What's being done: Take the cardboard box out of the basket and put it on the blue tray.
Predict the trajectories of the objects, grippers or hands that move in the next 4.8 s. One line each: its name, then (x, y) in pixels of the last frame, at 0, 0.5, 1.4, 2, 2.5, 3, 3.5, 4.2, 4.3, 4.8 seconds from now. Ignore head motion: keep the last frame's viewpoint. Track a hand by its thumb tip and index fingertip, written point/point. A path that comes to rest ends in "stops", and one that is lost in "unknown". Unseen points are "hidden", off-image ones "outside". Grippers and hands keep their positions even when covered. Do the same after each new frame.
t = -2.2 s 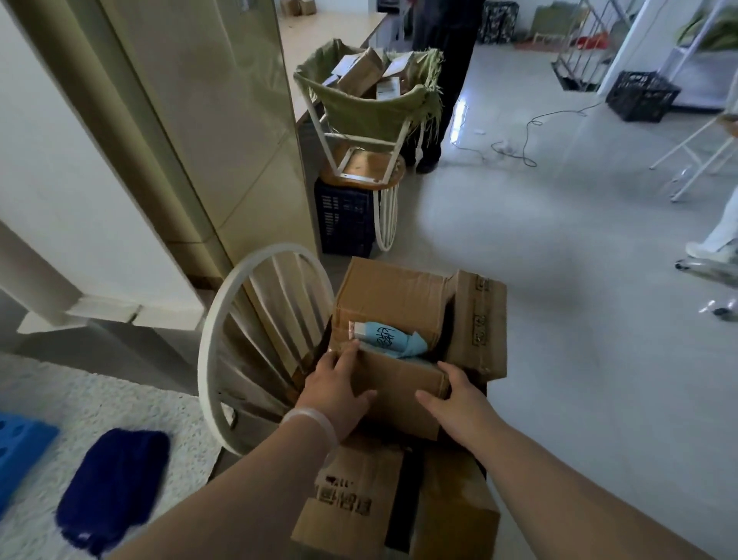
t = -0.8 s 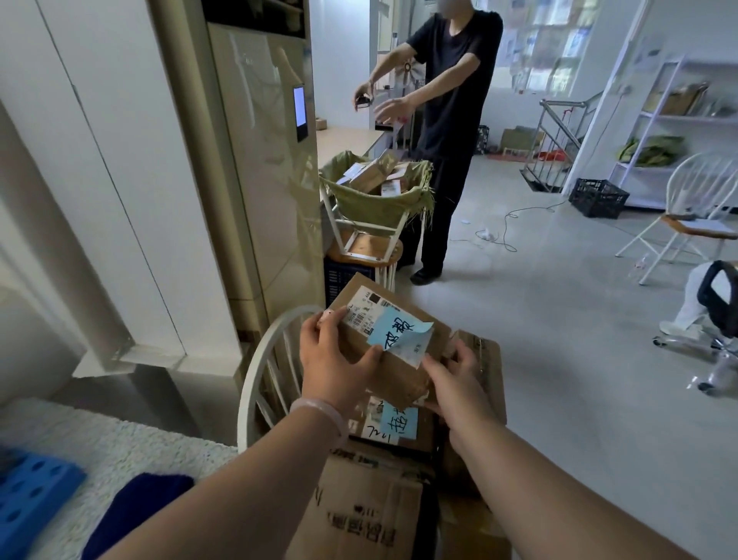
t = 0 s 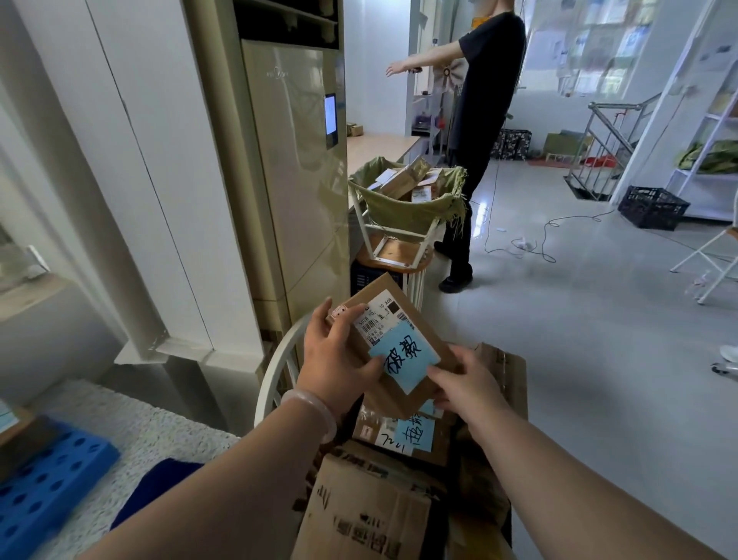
small cardboard box with blue 破损 note: (392, 345) (389, 340) (188, 438) outside outside outside outside outside stops
left hand: (383, 361)/(370, 308) (402, 370)/(379, 309) (216, 465)/(148, 405) outside outside outside outside (87, 475)/(18, 410) (168, 445)/(119, 374) (408, 413)/(381, 349)
right hand: (424, 368)/(439, 349) (423, 368)/(441, 355) (219, 430)/(214, 365) outside outside outside outside (50, 526)/(56, 417) (140, 485)/(144, 386) (414, 432)/(424, 355)

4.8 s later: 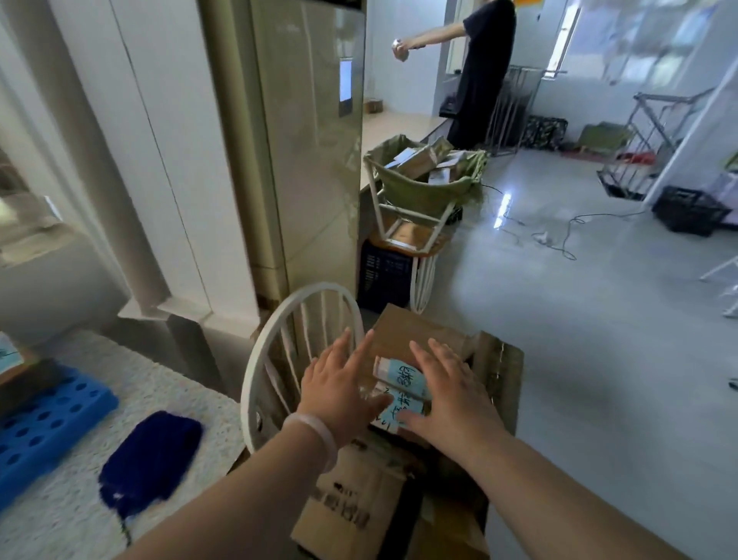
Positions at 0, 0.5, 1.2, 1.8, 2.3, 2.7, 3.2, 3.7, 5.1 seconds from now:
oblong cardboard box with blue 超期 note: (413, 350) (413, 350) (412, 349) (415, 341) (425, 327) (423, 341) (295, 352) outside outside
left hand: (392, 389)/(371, 323) (393, 368)/(378, 319) (384, 371)/(371, 319) (385, 353)/(380, 325) (429, 344)/(389, 279) (433, 371)/(393, 292) (310, 398)/(243, 311) outside outside
right hand: (395, 408)/(414, 333) (419, 378)/(441, 320) (406, 377)/(416, 319) (417, 367)/(431, 321) (438, 337)/(451, 317) (439, 348)/(464, 317) (309, 375)/(329, 309) outside outside

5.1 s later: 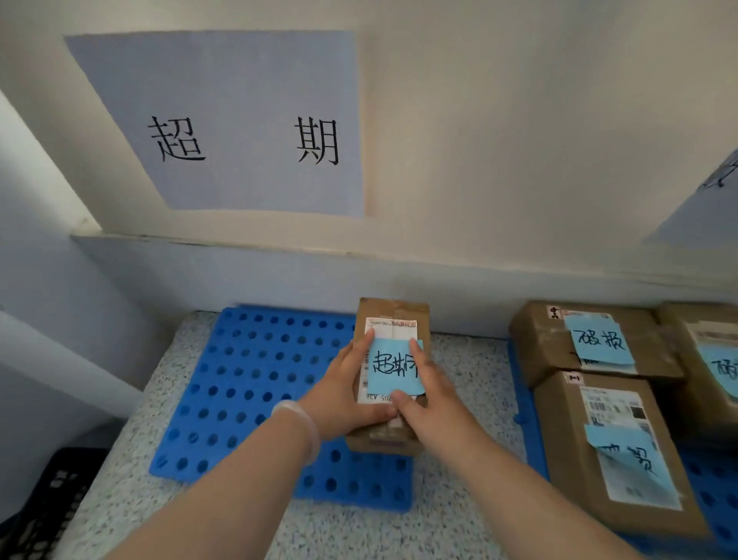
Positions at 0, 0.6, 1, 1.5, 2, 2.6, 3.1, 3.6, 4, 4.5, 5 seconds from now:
oblong cardboard box with blue 超期 note: (390, 373) (387, 344) (386, 343) stops
left hand: (397, 408)/(371, 329) (391, 368)/(368, 297) (387, 377)/(351, 305) outside/(449, 456) unknown
right hand: (391, 385)/(413, 333) (386, 351)/(406, 304) (400, 370)/(426, 313) outside/(508, 496) outside unknown

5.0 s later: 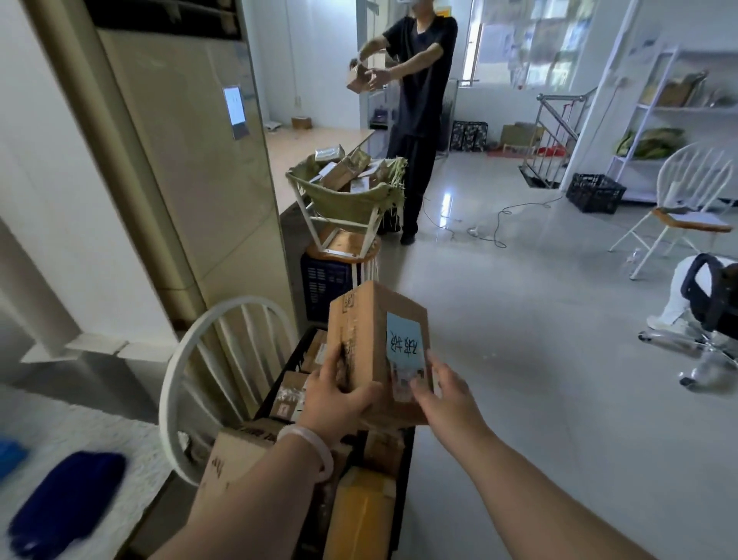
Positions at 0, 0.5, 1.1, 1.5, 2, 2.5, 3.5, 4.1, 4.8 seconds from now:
larger taped cardboard box with blue 破损 note: (379, 352) (386, 363) (393, 372) (394, 441) (390, 410) (307, 407) outside outside outside
left hand: (387, 384)/(346, 339) (380, 405)/(348, 352) (357, 394)/(348, 352) (369, 437)/(381, 387) (368, 435)/(292, 354) (296, 482)/(220, 397) outside outside outside
right hand: (409, 371)/(426, 346) (413, 395)/(427, 375) (432, 380)/(476, 354) (390, 434)/(380, 367) (399, 384)/(408, 388) (307, 423)/(336, 346) outside outside outside

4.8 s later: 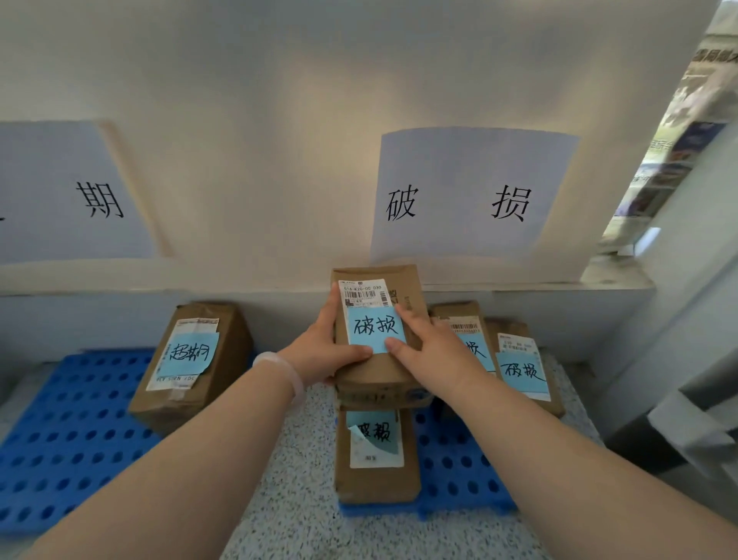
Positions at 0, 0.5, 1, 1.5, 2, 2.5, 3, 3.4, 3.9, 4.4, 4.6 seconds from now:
larger taped cardboard box with blue 破损 note: (382, 333) (378, 354) (379, 347) stops
left hand: (370, 347)/(334, 282) (365, 364)/(334, 306) (367, 355)/(337, 302) (389, 381)/(360, 305) outside unknown
right hand: (387, 335)/(398, 297) (377, 355)/(392, 317) (376, 347)/(393, 310) (396, 417)/(427, 343) outside unknown

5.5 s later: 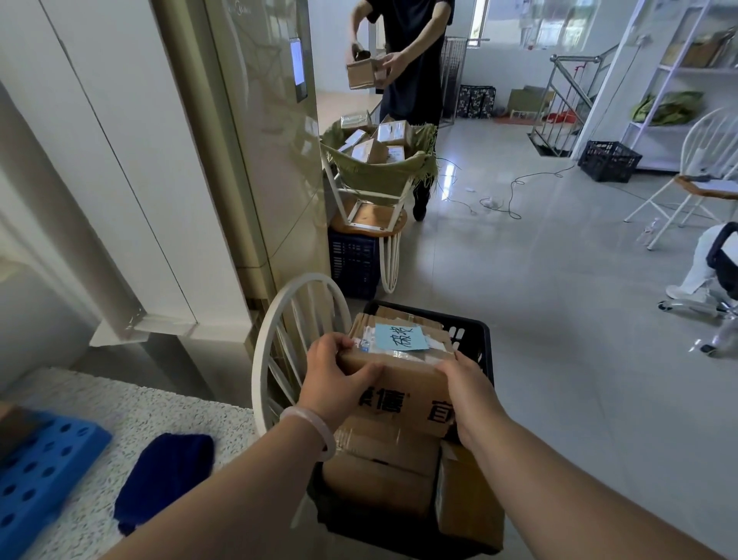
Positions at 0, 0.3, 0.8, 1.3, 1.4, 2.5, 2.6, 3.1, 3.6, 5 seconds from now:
squarish cardboard box with black print and blue note: (400, 373) (394, 362) (401, 348) (389, 341) (386, 341) (258, 427) (231, 463) outside outside outside
left hand: (377, 362)/(355, 342) (373, 345)/(353, 322) (374, 340)/(367, 322) (387, 357)/(353, 307) (380, 359)/(350, 309) (271, 435)/(227, 398) (244, 479)/(185, 432) outside outside outside
right hand: (434, 357)/(437, 347) (421, 359)/(445, 342) (430, 347)/(465, 340) (411, 351)/(439, 347) (418, 342)/(435, 350) (288, 418)/(290, 348) (258, 457)/(253, 375) outside outside outside

